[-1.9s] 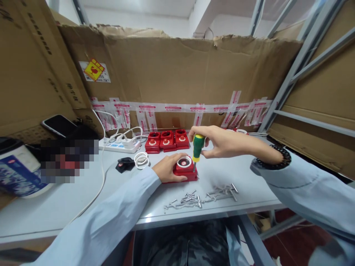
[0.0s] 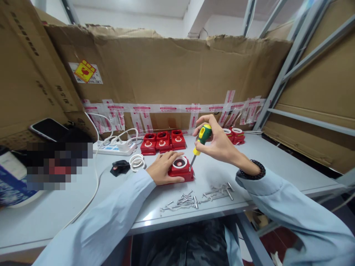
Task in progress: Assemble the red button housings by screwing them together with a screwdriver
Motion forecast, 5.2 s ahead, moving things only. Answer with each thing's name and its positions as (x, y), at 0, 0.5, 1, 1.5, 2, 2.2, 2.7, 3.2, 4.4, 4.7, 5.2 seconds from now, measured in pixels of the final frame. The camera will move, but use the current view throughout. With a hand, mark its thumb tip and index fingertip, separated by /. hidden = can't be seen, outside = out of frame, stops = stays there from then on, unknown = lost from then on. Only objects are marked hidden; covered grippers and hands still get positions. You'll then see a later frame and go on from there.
green and yellow screwdriver: (201, 142) (205, 137) (205, 135) (197, 139) (196, 139) (193, 140) (188, 143) (188, 140) (191, 142) (189, 141) (187, 141)
left hand: (184, 180)/(185, 154) (188, 184)/(184, 182) (185, 179)/(184, 158) stops
right hand: (199, 143)/(198, 125) (203, 130)/(210, 118) (202, 125)/(206, 122) (194, 131)/(197, 128) (195, 131)/(197, 128) (190, 130)/(195, 129) (184, 138)/(182, 135) (185, 135)/(186, 133) (189, 142)/(185, 136) (186, 136)/(186, 134) (186, 140)/(182, 136)

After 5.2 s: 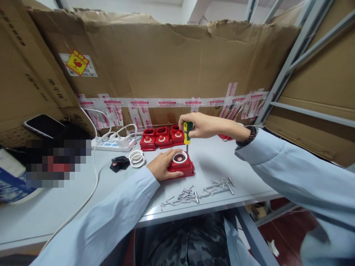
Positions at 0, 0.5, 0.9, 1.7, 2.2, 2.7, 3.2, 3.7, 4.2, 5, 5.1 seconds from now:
green and yellow screwdriver: (187, 135) (190, 134) (189, 134) (191, 134) (191, 132) (202, 130) (201, 137) (195, 134) (176, 135) (167, 140) (166, 140)
left hand: (183, 174)/(183, 152) (183, 174)/(184, 152) (183, 174)/(184, 152) (183, 174)/(184, 153) (183, 173)/(184, 152) (184, 175)/(185, 149) (187, 190)/(183, 187) (171, 176)/(173, 149) (182, 176)/(176, 155) (182, 175)/(178, 158) (182, 175)/(177, 158)
right hand: (187, 134)/(182, 130) (189, 131)/(183, 127) (187, 132)/(185, 129) (185, 127)/(185, 120) (190, 129)/(188, 121) (200, 126)/(198, 113) (198, 135)/(195, 121) (193, 127)/(193, 116) (174, 129)/(172, 122) (159, 131)/(163, 127) (155, 129)/(164, 125)

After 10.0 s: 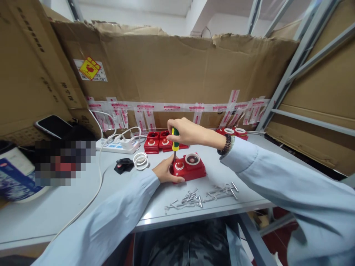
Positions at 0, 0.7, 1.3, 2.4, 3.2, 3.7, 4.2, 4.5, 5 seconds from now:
green and yellow screwdriver: (175, 142) (175, 141) (175, 139) (187, 133) (180, 147) (181, 150) (181, 159) (184, 151) (184, 150)
left hand: (184, 180)/(180, 163) (184, 180)/(180, 163) (175, 161)/(174, 160) (179, 172)/(175, 175) (182, 180)/(180, 165) (181, 179)/(180, 163) unknown
right hand: (172, 139)/(171, 133) (174, 141)/(172, 133) (176, 141)/(171, 131) (184, 130)/(185, 118) (177, 145)/(177, 135) (177, 149)/(178, 140) (174, 156)/(181, 156) (180, 146)/(184, 147) (180, 144)/(184, 146)

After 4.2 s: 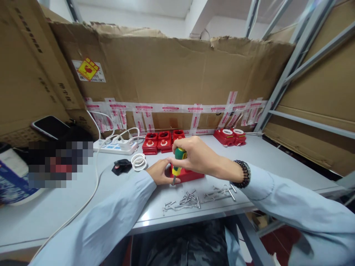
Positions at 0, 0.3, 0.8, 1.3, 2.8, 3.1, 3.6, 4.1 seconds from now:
green and yellow screwdriver: (178, 160) (182, 152) (182, 151) (181, 151) (173, 158) (177, 156) (175, 156) (173, 156)
right hand: (171, 158)/(178, 157) (178, 147)/(181, 148) (178, 145)/(182, 147) (177, 146)/(183, 148) (169, 151)/(172, 151) (166, 147)/(176, 144) (167, 146)/(173, 146) (167, 150)/(161, 148)

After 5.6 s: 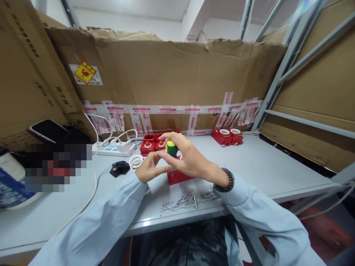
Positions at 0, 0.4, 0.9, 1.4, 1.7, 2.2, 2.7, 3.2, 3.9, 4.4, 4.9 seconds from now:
green and yellow screwdriver: (172, 151) (171, 150) (171, 149) (177, 148) (178, 149) (180, 148) (184, 144) (202, 129) (200, 140) (197, 151) (205, 142)
red housing cover with white ring: (182, 174) (182, 174) (182, 174) (182, 174) (182, 174) (182, 174) (182, 174) (182, 174) (182, 174) (186, 162) (191, 150)
left hand: (177, 168)/(173, 163) (177, 165)/(171, 158) (178, 166)/(175, 153) (177, 164)/(175, 160) (175, 168)/(174, 162) (173, 176)/(171, 175) (173, 171)/(169, 171) (159, 176)/(157, 175) (176, 177)/(175, 157) (175, 173)/(174, 150) (176, 182)/(175, 157)
right hand: (165, 155)/(161, 142) (168, 155)/(160, 139) (170, 156)/(165, 139) (171, 155)/(169, 133) (171, 156)/(172, 138) (175, 153)/(174, 135) (180, 150)/(180, 130) (197, 129)/(203, 116) (193, 148)/(192, 138) (195, 169)/(189, 151) (199, 158)/(197, 143)

